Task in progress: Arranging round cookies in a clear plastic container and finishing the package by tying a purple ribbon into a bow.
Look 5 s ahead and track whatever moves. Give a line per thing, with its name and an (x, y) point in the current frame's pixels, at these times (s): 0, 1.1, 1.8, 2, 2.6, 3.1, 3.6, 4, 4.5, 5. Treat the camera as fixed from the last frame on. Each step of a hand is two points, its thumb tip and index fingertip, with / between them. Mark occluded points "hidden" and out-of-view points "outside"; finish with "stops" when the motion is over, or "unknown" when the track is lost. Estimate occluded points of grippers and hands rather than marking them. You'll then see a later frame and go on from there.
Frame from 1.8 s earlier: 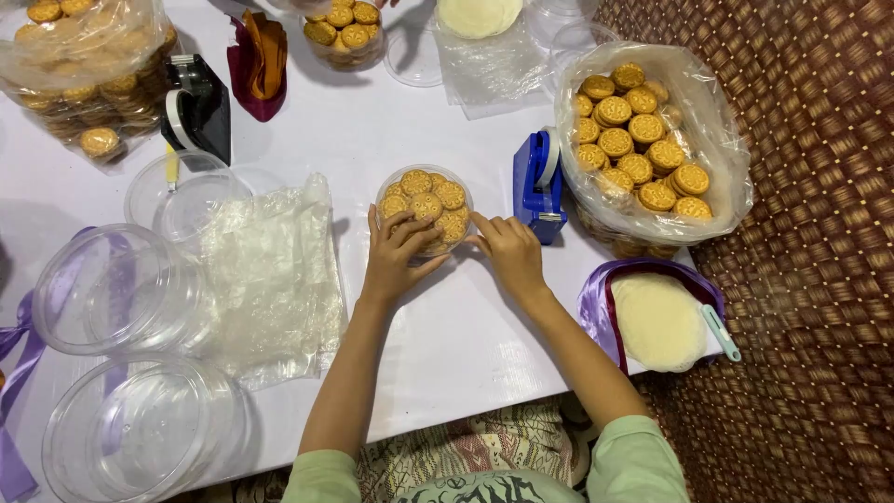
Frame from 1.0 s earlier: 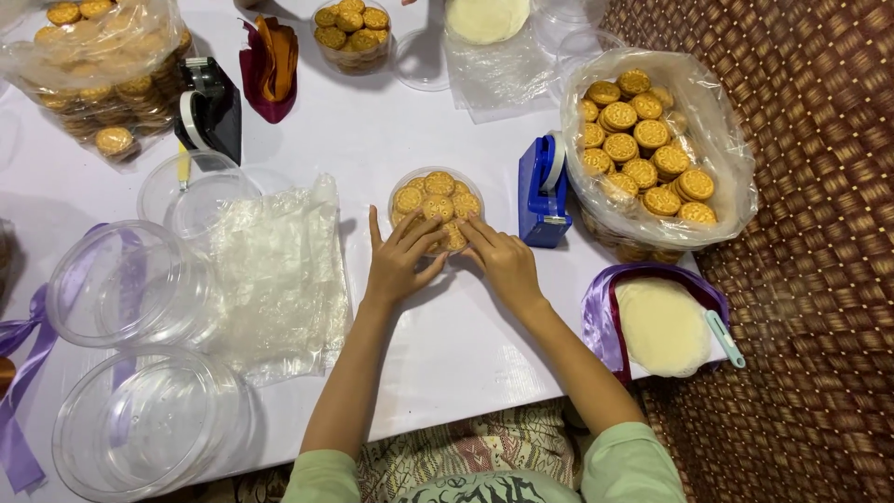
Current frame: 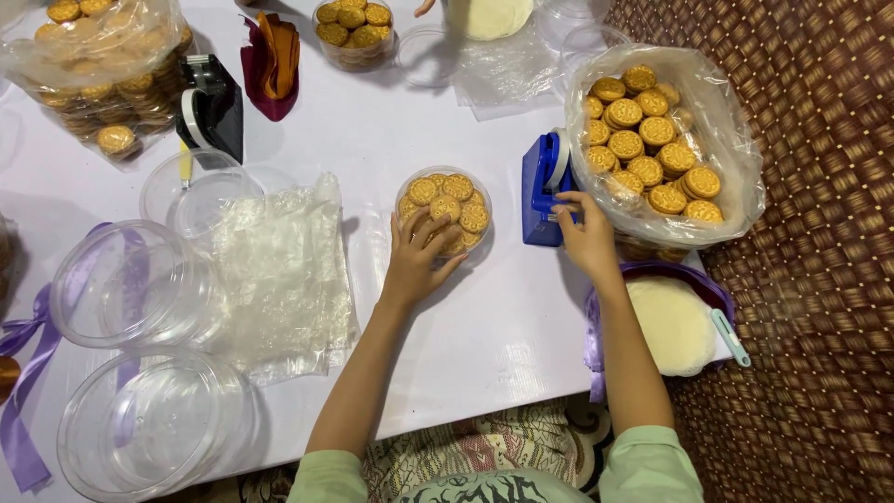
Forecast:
left hand: (464, 256)/(458, 235) (444, 263)/(451, 239) (446, 262)/(451, 238) (446, 262)/(452, 236) (447, 262)/(452, 236) (455, 270)/(454, 233) (468, 271)/(458, 227) (461, 259)/(459, 229) stops
right hand: (560, 211)/(557, 199) (560, 238)/(581, 230) (556, 246)/(574, 223) (560, 244)/(573, 223) (572, 256)/(577, 230) (493, 270)/(490, 245) (481, 262)/(469, 237) (480, 258)/(470, 235) (474, 254)/(476, 233) (478, 253)/(504, 229)

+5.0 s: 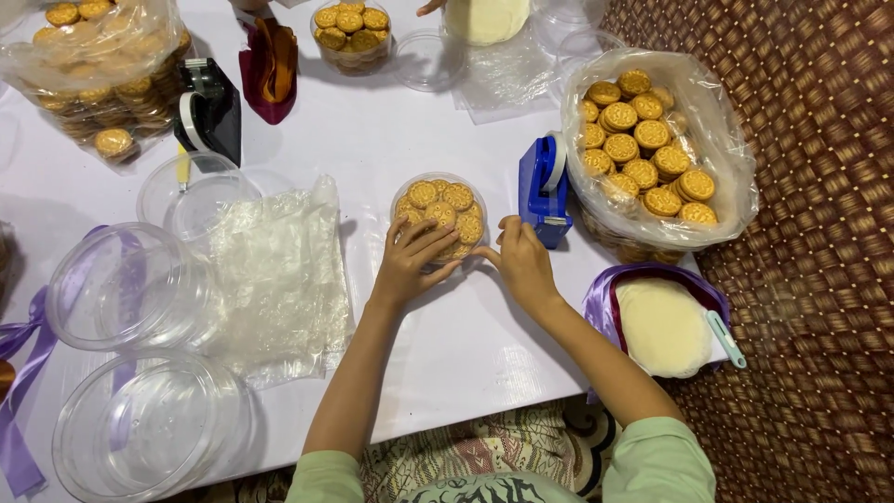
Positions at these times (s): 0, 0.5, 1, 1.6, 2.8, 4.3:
left hand: (457, 260)/(458, 235) (456, 261)/(457, 236) (437, 251)/(446, 240) (449, 262)/(448, 239) (413, 235)/(424, 224) (417, 237)/(428, 224)
right hand: (475, 254)/(501, 230) (492, 253)/(466, 225) (467, 264)/(457, 235) (479, 256)/(458, 235) (478, 250)/(488, 215) (556, 239)/(574, 232)

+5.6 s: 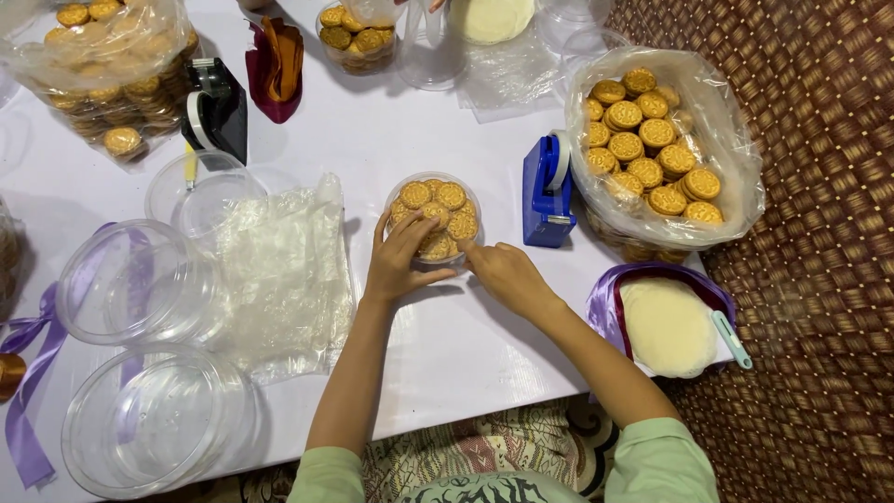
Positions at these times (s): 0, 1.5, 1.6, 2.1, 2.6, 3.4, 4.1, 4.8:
left hand: (458, 271)/(440, 219) (453, 264)/(446, 234) (452, 263)/(446, 236) (452, 261)/(448, 237) (452, 261)/(449, 236) (413, 239)/(426, 222) (409, 230)/(421, 215) (409, 229)/(420, 215)
right hand: (467, 263)/(461, 248) (469, 258)/(457, 254) (463, 261)/(460, 255) (458, 256)/(471, 248) (487, 239)/(497, 220) (472, 276)/(465, 240) (627, 285)/(625, 279) (615, 274)/(621, 269)

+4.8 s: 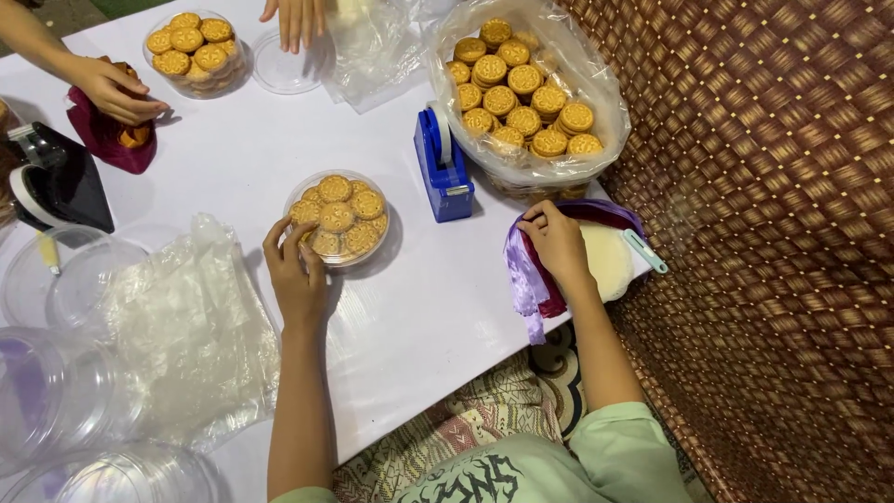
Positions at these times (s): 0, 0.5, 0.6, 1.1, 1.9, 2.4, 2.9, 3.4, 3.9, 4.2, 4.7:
maroon satin ribbon strip: hidden (540, 213) (539, 209) (536, 189) (497, 223) (452, 257) (379, 269) (387, 285) (371, 287) stops
left hand: (303, 246)/(312, 229) (302, 246)/(310, 229) (302, 247)/(309, 228) (302, 249)/(309, 230) (330, 251)/(326, 227) (373, 274)/(364, 245) (327, 294)/(334, 278) (310, 334)/(319, 332) (387, 326)/(346, 299) (386, 331)/(348, 304) (346, 311)/(304, 291)
right hand: (522, 226)/(527, 220) (555, 209)/(538, 199) (558, 210)/(536, 196) (554, 186)/(544, 177) (485, 221)/(488, 216) (375, 259)/(378, 252) (378, 265)/(376, 262) (440, 244)/(441, 242) (401, 308)/(404, 262) (422, 299)/(424, 253) (419, 292)/(427, 247)

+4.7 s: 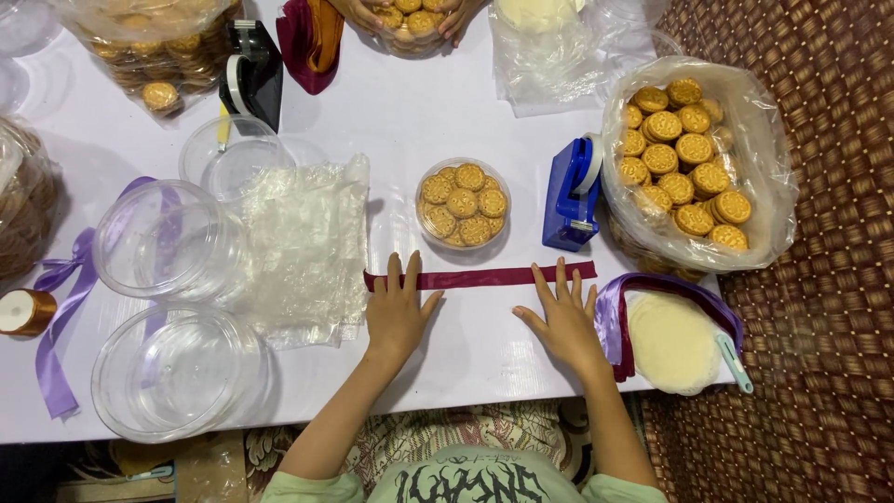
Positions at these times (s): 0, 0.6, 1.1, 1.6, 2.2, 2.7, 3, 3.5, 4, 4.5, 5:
round clear plastic container of cookies: (462, 204) (464, 206) (482, 251) (484, 266) (486, 265) (486, 265) (486, 265) (486, 265) (486, 265) (486, 265) (495, 263)
maroon satin ribbon strip: (475, 278) (481, 281) (481, 281) (481, 281) (482, 278) (484, 279) (426, 273) (487, 256) (502, 255) (550, 266) (563, 266)
left hand: (441, 291)/(413, 257) (416, 192)/(416, 183) (437, 242)/(444, 226) (441, 257)/(445, 240) (410, 279)/(392, 263) (386, 287)/(393, 278) (412, 263)/(413, 244) (474, 261)/(479, 241) (476, 272)/(495, 255) (483, 298)/(484, 246) (504, 323)/(511, 252)
right hand: (512, 305)/(533, 267) (502, 202)/(503, 181) (521, 252)/(522, 223) (527, 267)/(524, 240) (583, 272)/(584, 266) (584, 264)/(585, 253) (521, 254)/(528, 241) (496, 267)/(504, 265) (511, 279)/(503, 264) (546, 274)/(542, 247) (610, 264)/(626, 247)

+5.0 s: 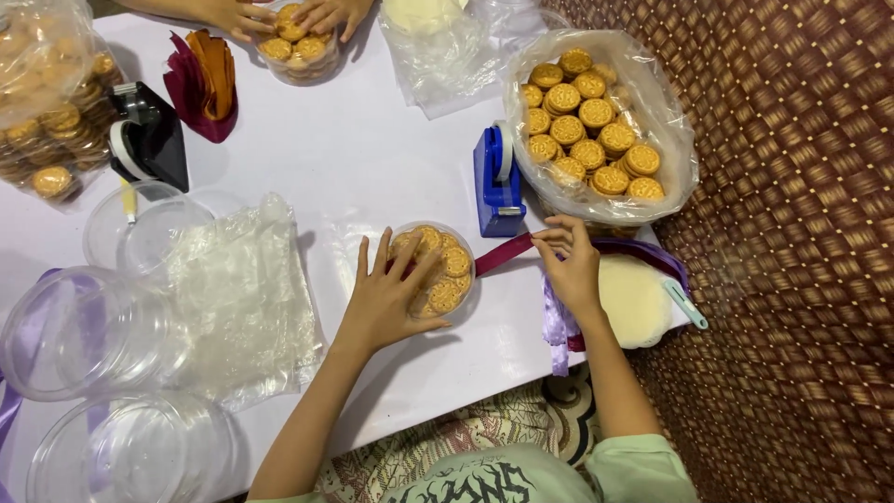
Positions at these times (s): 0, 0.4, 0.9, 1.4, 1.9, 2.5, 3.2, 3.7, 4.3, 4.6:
round clear plastic container of cookies: (427, 270) (421, 265) (411, 262) (416, 255) stops
maroon satin ribbon strip: (496, 256) (514, 256) (555, 260) (584, 246) (595, 243) (600, 245) (586, 240) (606, 238) stops
left hand: (451, 327)/(441, 255) (435, 321)/(450, 268) (425, 316)/(439, 262) (478, 293)/(491, 279) (486, 281)/(499, 265) (508, 272)/(524, 250) (475, 274)/(490, 261) (495, 290)/(508, 269) (549, 326)/(580, 321) (542, 322)/(567, 318)
right hand: (539, 243)/(549, 223) (579, 241)/(586, 239) (678, 236)/(677, 241) (678, 243)/(672, 221) (635, 244)/(633, 239) (649, 240)/(650, 232) (691, 228)/(684, 217) (631, 284)/(619, 281) (589, 297)/(577, 295) (580, 295)/(570, 292)

